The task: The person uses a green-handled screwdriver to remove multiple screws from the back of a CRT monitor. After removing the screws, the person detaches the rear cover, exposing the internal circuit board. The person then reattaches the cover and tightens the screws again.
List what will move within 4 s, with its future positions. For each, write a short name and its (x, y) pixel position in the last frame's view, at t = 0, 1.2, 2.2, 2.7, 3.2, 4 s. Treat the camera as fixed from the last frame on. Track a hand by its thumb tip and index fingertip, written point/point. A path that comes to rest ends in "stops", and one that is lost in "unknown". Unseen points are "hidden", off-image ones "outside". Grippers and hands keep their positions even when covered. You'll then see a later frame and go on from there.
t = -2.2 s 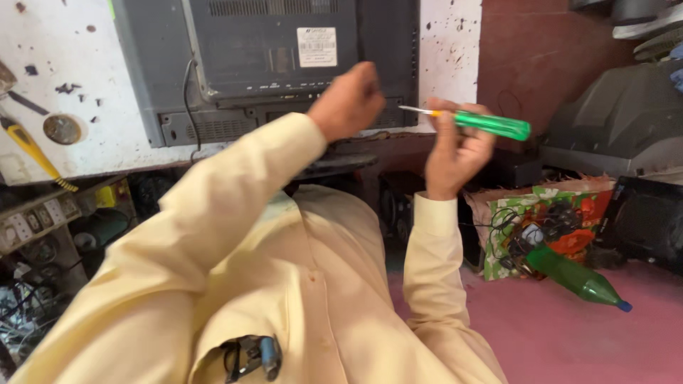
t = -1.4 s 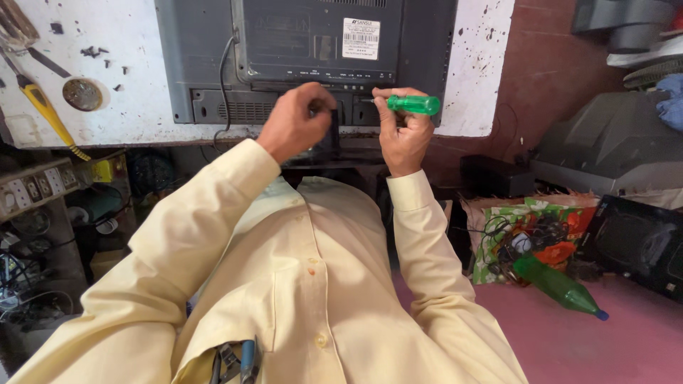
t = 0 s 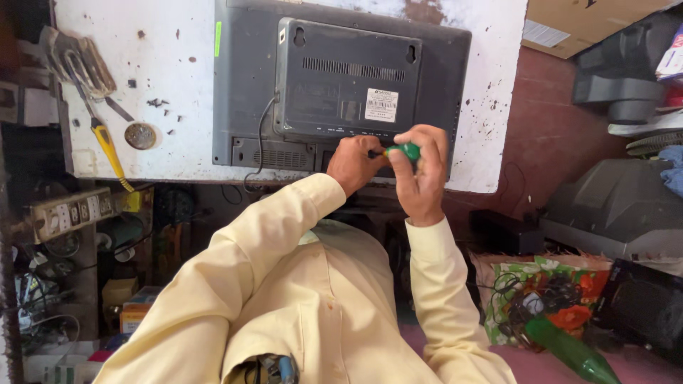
green-handled screwdriver: (397, 153) (396, 169) (388, 165) (402, 156) (428, 160) (426, 173)
left hand: (391, 161)/(383, 151) (375, 161)/(371, 160) (370, 166)/(367, 164) (377, 161)/(366, 164) (376, 160)/(369, 159) (199, 142)/(195, 147)
right hand: (400, 151)/(404, 146) (402, 178)/(400, 153) (372, 161)/(379, 155) (384, 155)/(395, 145) (411, 156)/(427, 142) (407, 159)/(421, 150)

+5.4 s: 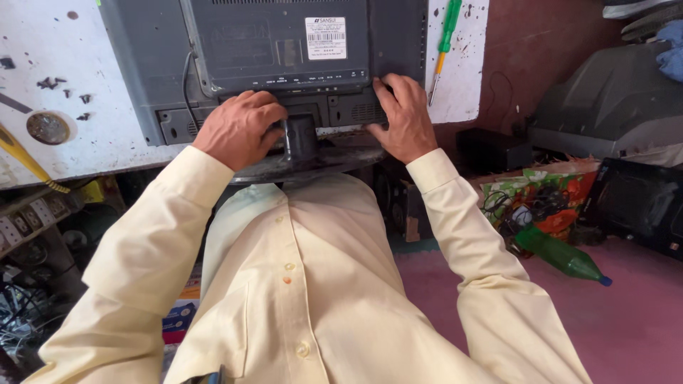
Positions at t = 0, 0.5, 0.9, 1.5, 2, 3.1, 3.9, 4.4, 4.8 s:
black speaker box: (197, 123) (197, 123) (217, 117) (217, 116) (218, 118) (223, 121) (228, 129) (229, 128) (234, 126)
black speaker box: (363, 110) (370, 110) (375, 106) (377, 111) (373, 116) stops
left hand: (279, 132)/(279, 117) (263, 131)/(263, 119) (241, 137)/(241, 123) (240, 139)/(239, 122) (235, 137)/(233, 119) (226, 137)/(223, 97) (222, 151)/(217, 101) (212, 149)/(221, 103) (226, 151)/(222, 105)
right hand: (367, 128)/(375, 79) (377, 125)/(379, 84) (380, 130)/(379, 83) (390, 128)/(384, 89) (387, 137)/(383, 98) (260, 143)/(249, 111) (259, 147)/(257, 117) (256, 143)/(250, 108) (260, 130)/(263, 106)

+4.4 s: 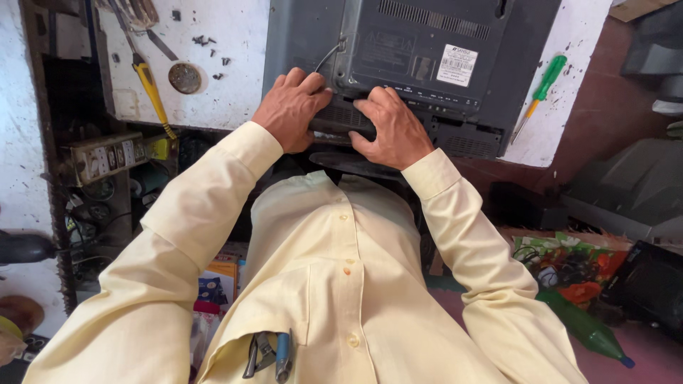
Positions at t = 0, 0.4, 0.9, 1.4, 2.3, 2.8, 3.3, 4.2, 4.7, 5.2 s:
grey plastic rear cover: (423, 47) (423, 47) (426, 45) (424, 49) (421, 39) (423, 39) (424, 37) (407, 2) outside outside
left hand: (305, 132)/(328, 93) (320, 137)/(332, 95) (356, 104)/(340, 50) (353, 99)/(334, 54) outside unknown
right hand: (353, 137)/(358, 104) (362, 126)/(371, 105) (441, 116)/(500, 67) (451, 118)/(496, 77) (505, 5)/outside (511, 1)/(511, 4) (505, 5)/outside outside outside outside

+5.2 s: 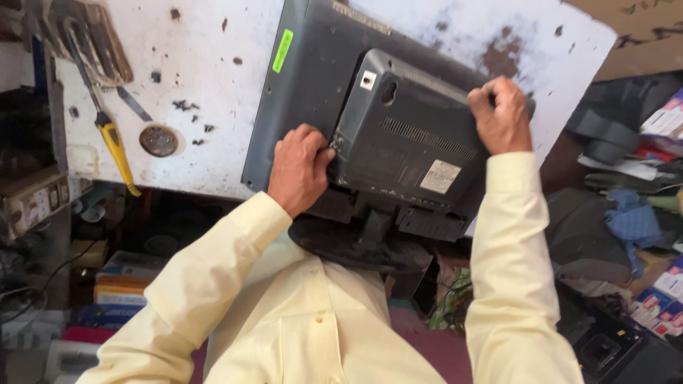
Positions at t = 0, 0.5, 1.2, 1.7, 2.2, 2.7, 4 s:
grey plastic rear cover: (414, 137) (421, 141) (416, 150) (422, 147) (419, 145) (415, 155) (402, 168)
left hand: (329, 152)/(324, 150) (339, 152)/(342, 126) (331, 148)/(344, 128) (324, 147)/(327, 136) (321, 147)/(330, 136) (333, 155)/(332, 139) (352, 152)/(321, 141)
right hand: (468, 93)/(483, 100) (483, 110)/(490, 108) (489, 121)/(492, 114) (488, 118)/(491, 111) (500, 111)/(501, 113) (488, 192)/(480, 185) (466, 183)/(457, 207)

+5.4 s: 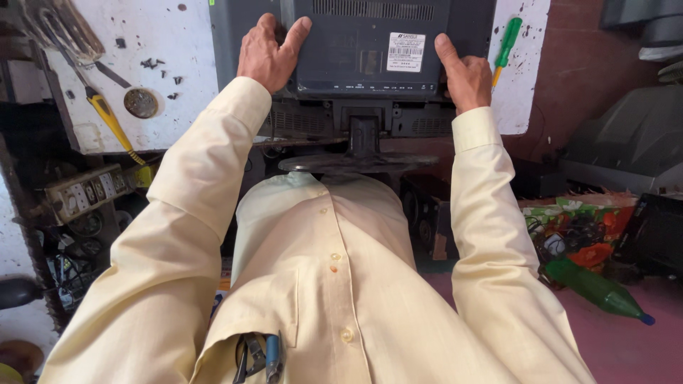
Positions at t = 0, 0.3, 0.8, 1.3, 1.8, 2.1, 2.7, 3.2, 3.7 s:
left hand: (307, 22)/(279, 39) (307, 19)/(277, 40) (310, 29)/(269, 32) (311, 27)/(278, 47) (311, 36)/(278, 50) (312, 29)/(272, 39) (303, 52)/(274, 19) (304, 103)/(283, 30) (306, 90)/(279, 34)
right hand: (441, 39)/(453, 84) (440, 41)/(449, 79) (434, 36)/(456, 28) (444, 23)/(447, 54) (444, 27)/(442, 46) (436, 26)/(434, 44) (461, 44)/(451, 50) (445, 55)/(451, 35) (448, 50)/(447, 46)

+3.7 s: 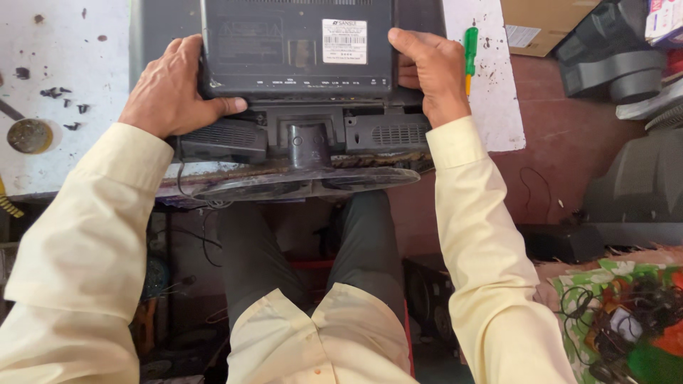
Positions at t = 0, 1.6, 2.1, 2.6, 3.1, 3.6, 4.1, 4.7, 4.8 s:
grey plastic rear cover: (299, 37) (278, 5) outside (194, 10) (182, 20) (150, 9) outside (199, 22) (195, 16)
left hand: (243, 109)/(203, 49) (205, 101)/(206, 77) (225, 104)/(173, 21) (217, 73)/(186, 62) (215, 75)/(194, 63) (202, 70)/(191, 63) (222, 70)/(201, 35) (230, 72)/(215, 39) (227, 70)/(214, 40)

